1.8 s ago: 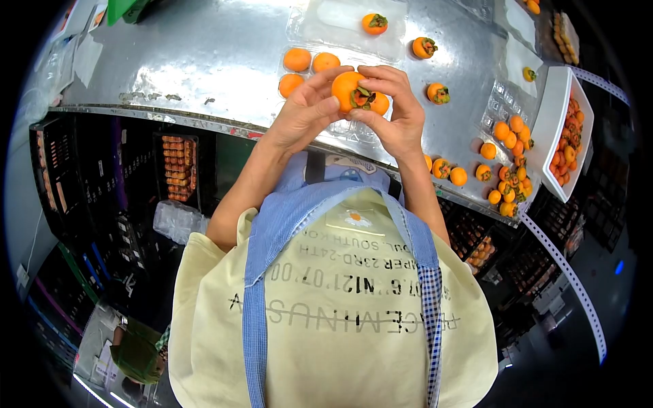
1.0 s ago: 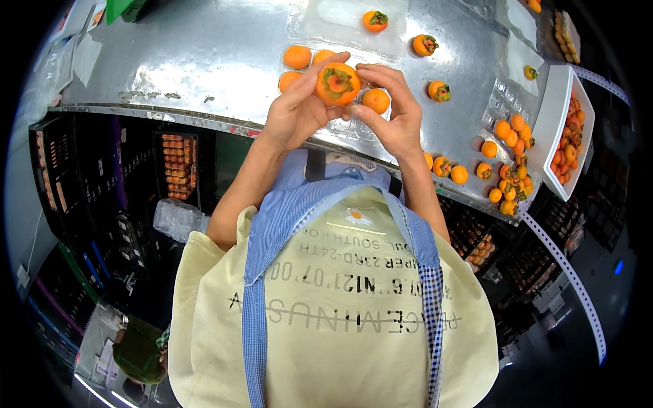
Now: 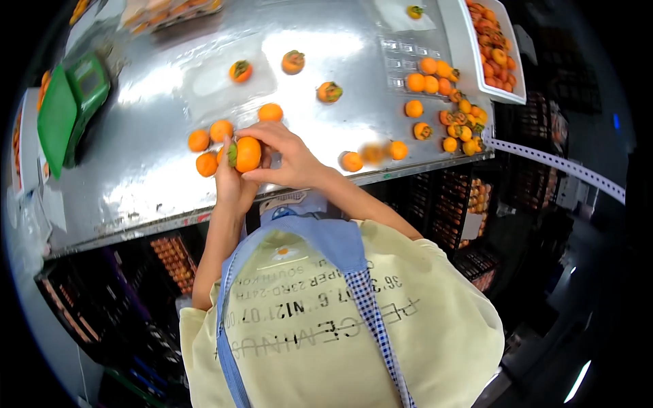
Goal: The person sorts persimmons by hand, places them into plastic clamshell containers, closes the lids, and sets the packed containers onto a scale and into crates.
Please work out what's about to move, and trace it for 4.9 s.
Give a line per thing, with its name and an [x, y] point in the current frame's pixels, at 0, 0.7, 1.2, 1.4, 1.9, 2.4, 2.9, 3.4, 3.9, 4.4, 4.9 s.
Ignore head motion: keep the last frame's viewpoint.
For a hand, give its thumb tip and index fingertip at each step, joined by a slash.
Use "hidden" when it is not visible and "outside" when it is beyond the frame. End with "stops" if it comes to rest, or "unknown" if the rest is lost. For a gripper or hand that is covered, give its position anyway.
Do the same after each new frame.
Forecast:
orange persimmon: [245, 154] [401, 80] [394, 80] stops
orange persimmon: [221, 131] [221, 131] [221, 131] [221, 131] [221, 131] [220, 128] [215, 142] [214, 154] [215, 156] [210, 158] [215, 157]
left hand: [224, 136]/[254, 135] [213, 161]/[222, 152] [174, 180]/[173, 174] [195, 173]/[197, 167] [201, 168]/[200, 160] [195, 157]/[183, 146] [226, 157]/[204, 130] [228, 166]/[204, 142] [231, 167]/[203, 144] [224, 170]/[203, 144] [229, 168]/[203, 147]
right hand: [251, 177]/[243, 131] [402, 90]/[400, 71] [371, 87]/[373, 67] [285, 122]/[282, 103] [236, 132]/[224, 115] [224, 135]/[213, 118] [224, 135]/[216, 131] [221, 158]/[216, 137] [217, 165]/[216, 139] [226, 169]/[214, 139] [224, 158]/[221, 143]

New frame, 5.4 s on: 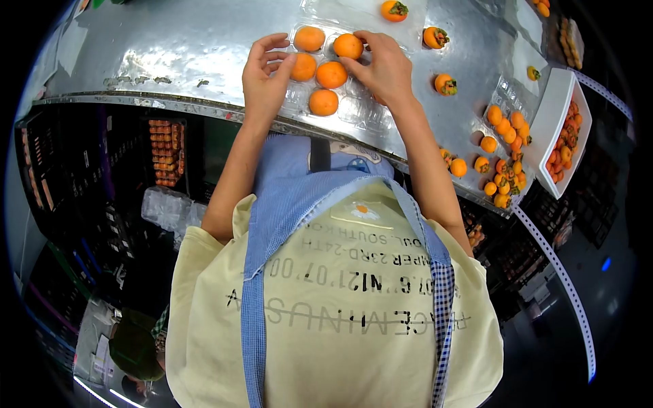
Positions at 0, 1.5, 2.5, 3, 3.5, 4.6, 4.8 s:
orange persimmon: [309, 39] [310, 40] [345, 58] [355, 64] [347, 75] [349, 71] [339, 43]
left hand: [295, 58]/[286, 38] [296, 49]/[322, 33] [330, 68]/[339, 35] [338, 81]/[345, 43] [346, 81]/[351, 52] [338, 93]/[338, 49] [287, 69]/[273, 49]
right hand: [347, 59]/[358, 38] [376, 79]/[372, 69] [345, 82]/[360, 49] [345, 87]/[375, 52] [345, 95]/[354, 65] [347, 84]/[352, 60] [333, 59]/[346, 32]

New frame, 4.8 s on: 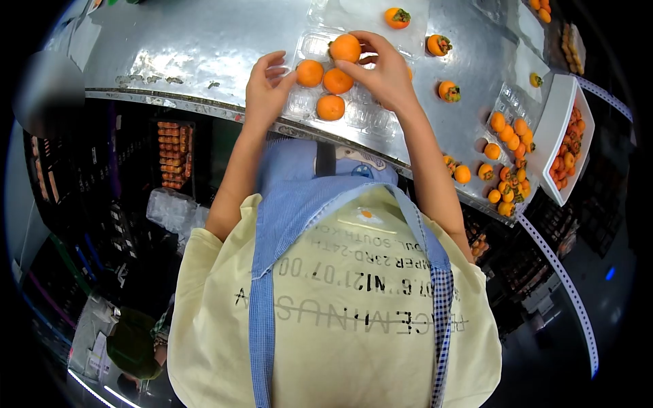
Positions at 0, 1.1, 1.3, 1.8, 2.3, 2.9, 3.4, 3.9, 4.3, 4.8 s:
orange persimmon: [309, 73] [310, 73] [310, 73] [358, 84] [408, 105] [508, 106] stops
orange persimmon: [338, 80] [338, 80] [338, 80] [338, 80] [338, 80] [338, 80] [338, 80] [338, 80] [354, 81] [358, 85]
left hand: [295, 73]/[283, 54] [317, 85]/[308, 62] [313, 81]/[308, 60] [336, 68]/[348, 65] [387, 106]/[385, 82] [316, 76]/[313, 64] [280, 81]/[273, 70] [301, 84]/[300, 70] [315, 82]/[316, 68] [362, 100]/[357, 62]
right hand: [339, 64]/[352, 38] [360, 66]/[357, 54] [362, 76]/[358, 62] [355, 106]/[366, 66] [401, 124]/[419, 91] [502, 103]/[512, 112] [507, 96]/[521, 103] [348, 98]/[345, 74] [362, 90]/[361, 72] [363, 108]/[376, 69]

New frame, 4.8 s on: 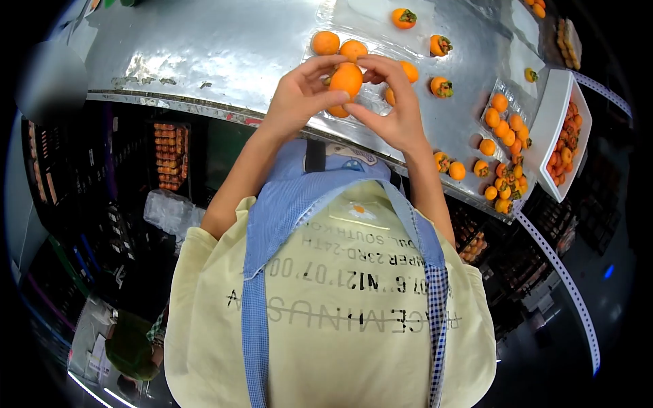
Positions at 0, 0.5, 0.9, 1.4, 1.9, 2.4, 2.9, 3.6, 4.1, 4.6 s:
orange persimmon: [346, 81] [350, 89] [356, 91] [341, 82] [343, 88] [348, 101] [332, 71] [319, 69] stops
orange persimmon: [338, 106] [338, 106] [338, 106] [338, 106] [338, 106] [338, 106] [338, 106] [338, 106] [353, 101] [355, 101]
left hand: [348, 94]/[344, 57] [355, 115]/[344, 57] [360, 116]/[351, 59] [351, 98]/[342, 59] [336, 78]/[341, 73] [338, 90]/[339, 94] [302, 79]/[297, 70] [301, 87]/[298, 73] [320, 84]/[318, 76] [351, 127]/[351, 76]
right hand: [350, 103]/[362, 62] [375, 78]/[341, 76] [379, 81]/[340, 76] [365, 85]/[335, 90] [345, 107]/[357, 80] [343, 119]/[357, 85] [325, 88]/[339, 56] [329, 99]/[338, 67] [350, 117]/[360, 88] [359, 121]/[368, 87]

